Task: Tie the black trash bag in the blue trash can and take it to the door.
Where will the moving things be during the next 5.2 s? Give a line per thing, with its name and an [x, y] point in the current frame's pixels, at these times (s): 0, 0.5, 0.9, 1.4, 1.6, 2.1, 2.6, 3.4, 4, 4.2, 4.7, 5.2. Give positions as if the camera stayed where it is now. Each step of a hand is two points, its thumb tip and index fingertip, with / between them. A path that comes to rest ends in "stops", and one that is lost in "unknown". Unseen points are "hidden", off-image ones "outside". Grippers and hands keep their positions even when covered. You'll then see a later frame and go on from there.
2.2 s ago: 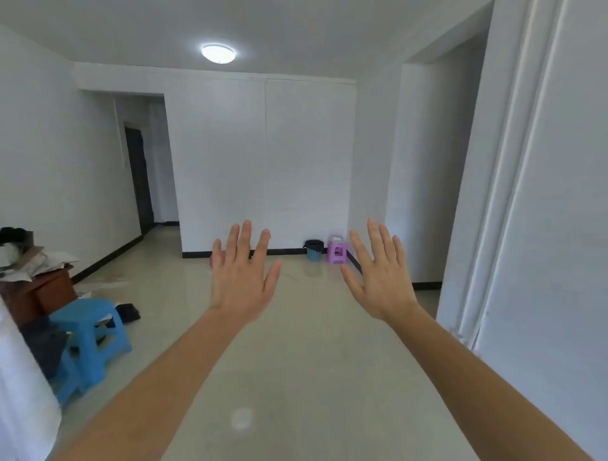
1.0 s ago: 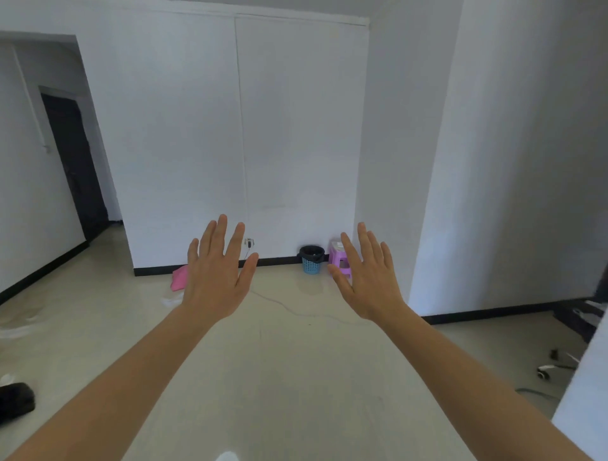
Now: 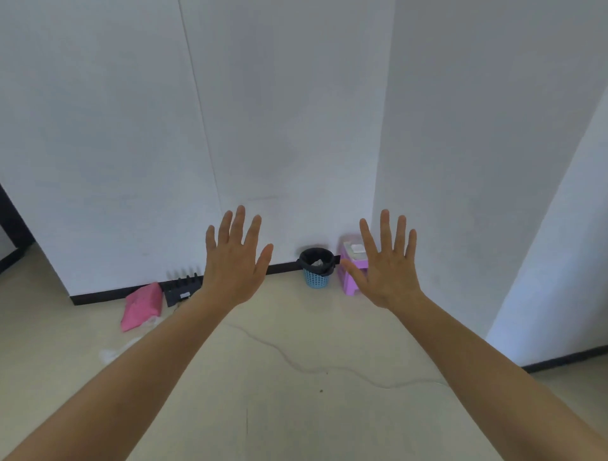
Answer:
left hand: [268, 248]/[255, 221] [274, 187]/[266, 172] [305, 175]/[299, 165] [295, 169]/[290, 161] [296, 172]/[291, 167] [300, 205]/[296, 203] [302, 249]/[297, 249] [301, 244]/[301, 244] [319, 241]/[321, 239] [315, 235]/[316, 234] [308, 233]/[305, 238] [312, 249]/[301, 242]
right hand: [345, 260]/[368, 220] [317, 197]/[325, 179] [331, 184]/[339, 172] [321, 172]/[328, 164] [319, 177]/[328, 168] [322, 204]/[331, 202] [326, 256]/[336, 256] [328, 259]/[329, 259] [326, 258]/[332, 263] [332, 243]/[336, 247] [326, 237]/[335, 237] [328, 254]/[335, 250]

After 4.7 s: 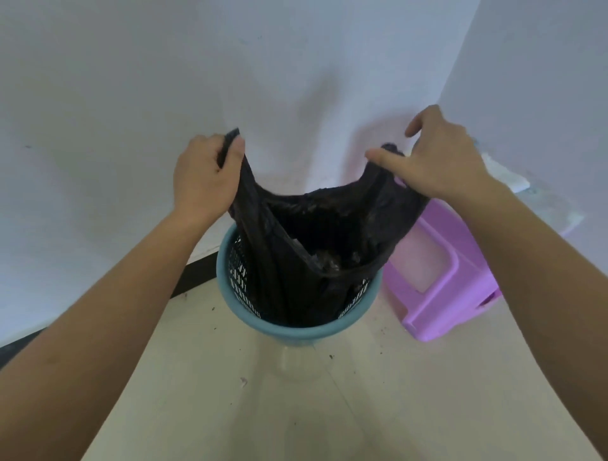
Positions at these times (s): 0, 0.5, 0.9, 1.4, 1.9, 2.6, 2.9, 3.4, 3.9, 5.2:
filled black trash bag: [312, 252] [312, 256] [296, 262] [289, 264] [292, 258] [298, 278] [299, 275] [298, 286] [305, 283] [295, 268]
left hand: [242, 137]/[229, 168] [281, 227]/[209, 187] [254, 169]/[260, 199] [267, 159]/[267, 177] [219, 159]/[233, 186] [278, 198]/[271, 202] [259, 184]/[278, 197] [304, 221]/[315, 223] [301, 197]/[283, 219] [279, 203]/[288, 199]
right hand: [369, 147]/[407, 134] [411, 257]/[388, 204] [323, 212]/[324, 207] [309, 228]/[314, 218] [359, 184]/[348, 208] [337, 208]/[340, 232] [341, 201]/[339, 229] [295, 248]/[314, 263] [311, 239]/[312, 240] [311, 209]/[309, 217]

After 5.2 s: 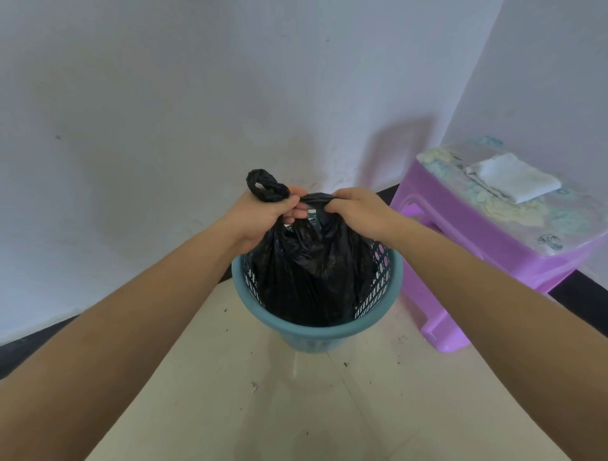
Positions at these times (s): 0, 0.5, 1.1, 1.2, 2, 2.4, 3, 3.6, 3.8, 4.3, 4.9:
filled black trash bag: [312, 266] [313, 273] [313, 273] [313, 276] [330, 273] [325, 281] [316, 292] [323, 284] [322, 287] [314, 292] [317, 294]
left hand: [296, 200]/[305, 196] [286, 195]/[296, 186] [266, 215]/[263, 219] [232, 233]/[224, 234] [256, 171]/[275, 184] [303, 231]/[289, 224] [282, 282]/[274, 272] [277, 220]/[291, 231] [286, 213]/[291, 230] [272, 218]/[282, 221] [298, 258]/[308, 244]
right hand: [329, 206]/[327, 215] [317, 240]/[311, 244] [346, 198]/[351, 196] [368, 210]/[376, 207] [316, 148]/[337, 166] [351, 219]/[358, 223] [323, 251]/[330, 254] [337, 220]/[334, 226] [325, 224]/[325, 229] [325, 233]/[325, 239] [313, 236]/[311, 237]

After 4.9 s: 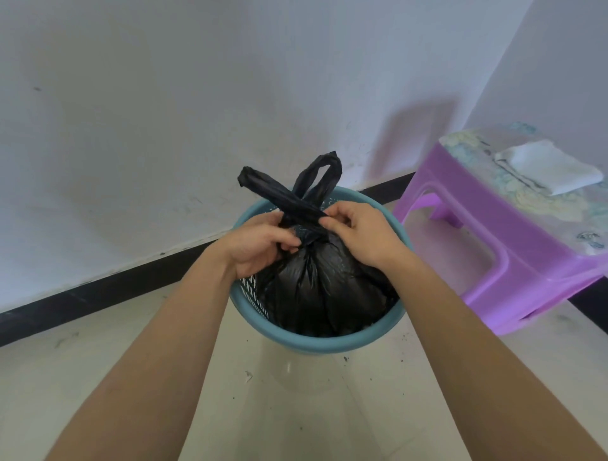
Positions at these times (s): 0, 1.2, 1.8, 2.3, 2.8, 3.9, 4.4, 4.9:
filled black trash bag: [321, 283] [331, 281] [315, 263] [340, 265] [326, 280] [323, 273] [328, 271] [324, 279]
left hand: [303, 243]/[314, 228] [296, 198]/[298, 220] [302, 223]/[272, 216] [314, 236]/[293, 223] [305, 235]/[301, 206] [303, 223]/[303, 207] [303, 222]/[298, 203] [308, 215]/[296, 207]
right hand: [320, 219]/[318, 221] [383, 174]/[386, 163] [371, 213]/[370, 200] [364, 175]/[347, 144] [322, 235]/[312, 223] [317, 226]/[315, 216] [326, 221]/[318, 223] [323, 213]/[315, 206]

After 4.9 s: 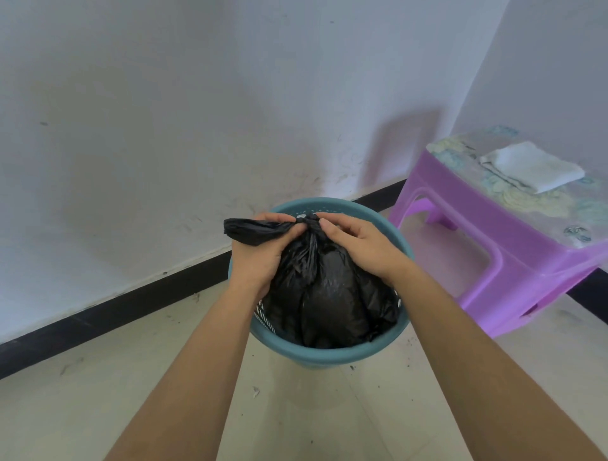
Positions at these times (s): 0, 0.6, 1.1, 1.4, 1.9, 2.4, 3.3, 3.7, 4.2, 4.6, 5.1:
filled black trash bag: [325, 287] [332, 286] [331, 284] [332, 279] [344, 24] hidden hidden hidden hidden hidden hidden
left hand: [306, 226]/[293, 219] [268, 220]/[275, 232] [291, 207]/[221, 161] [310, 247]/[270, 192] outside unknown
right hand: [320, 223]/[312, 217] [350, 232]/[352, 233] [355, 222]/[354, 223] [353, 218]/[352, 218] outside unknown

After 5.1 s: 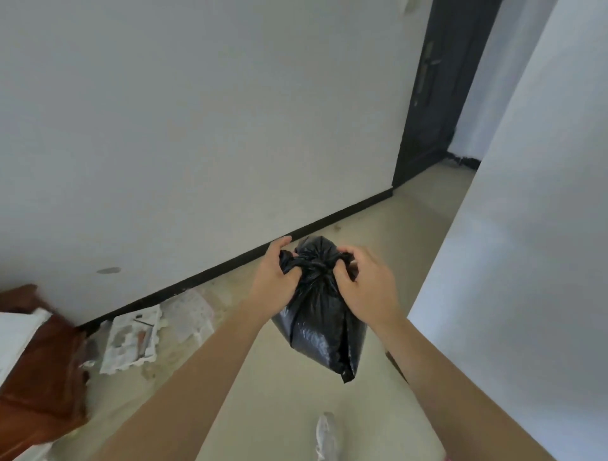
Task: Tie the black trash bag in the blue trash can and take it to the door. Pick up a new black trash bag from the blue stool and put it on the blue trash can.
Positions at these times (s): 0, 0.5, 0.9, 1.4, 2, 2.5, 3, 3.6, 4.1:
filled black trash bag: [319, 309] [332, 195] [366, 156] [408, 138] [402, 167] [392, 202] [384, 202] stops
left hand: [298, 267]/[292, 238] [320, 149]/[318, 134] [360, 112]/[363, 103] [409, 96]/[410, 92] [407, 128]/[407, 127] [392, 176]/[392, 177] [383, 175]/[380, 175] [393, 90]/[387, 87] [319, 75]/[305, 67]
right hand: [337, 261]/[335, 251] [344, 143]/[343, 141] [380, 110]/[381, 108] [423, 97]/[423, 96] [419, 130]/[418, 130] [403, 177]/[402, 178] [399, 180]/[400, 181] [399, 98]/[401, 93] [334, 76]/[330, 65]

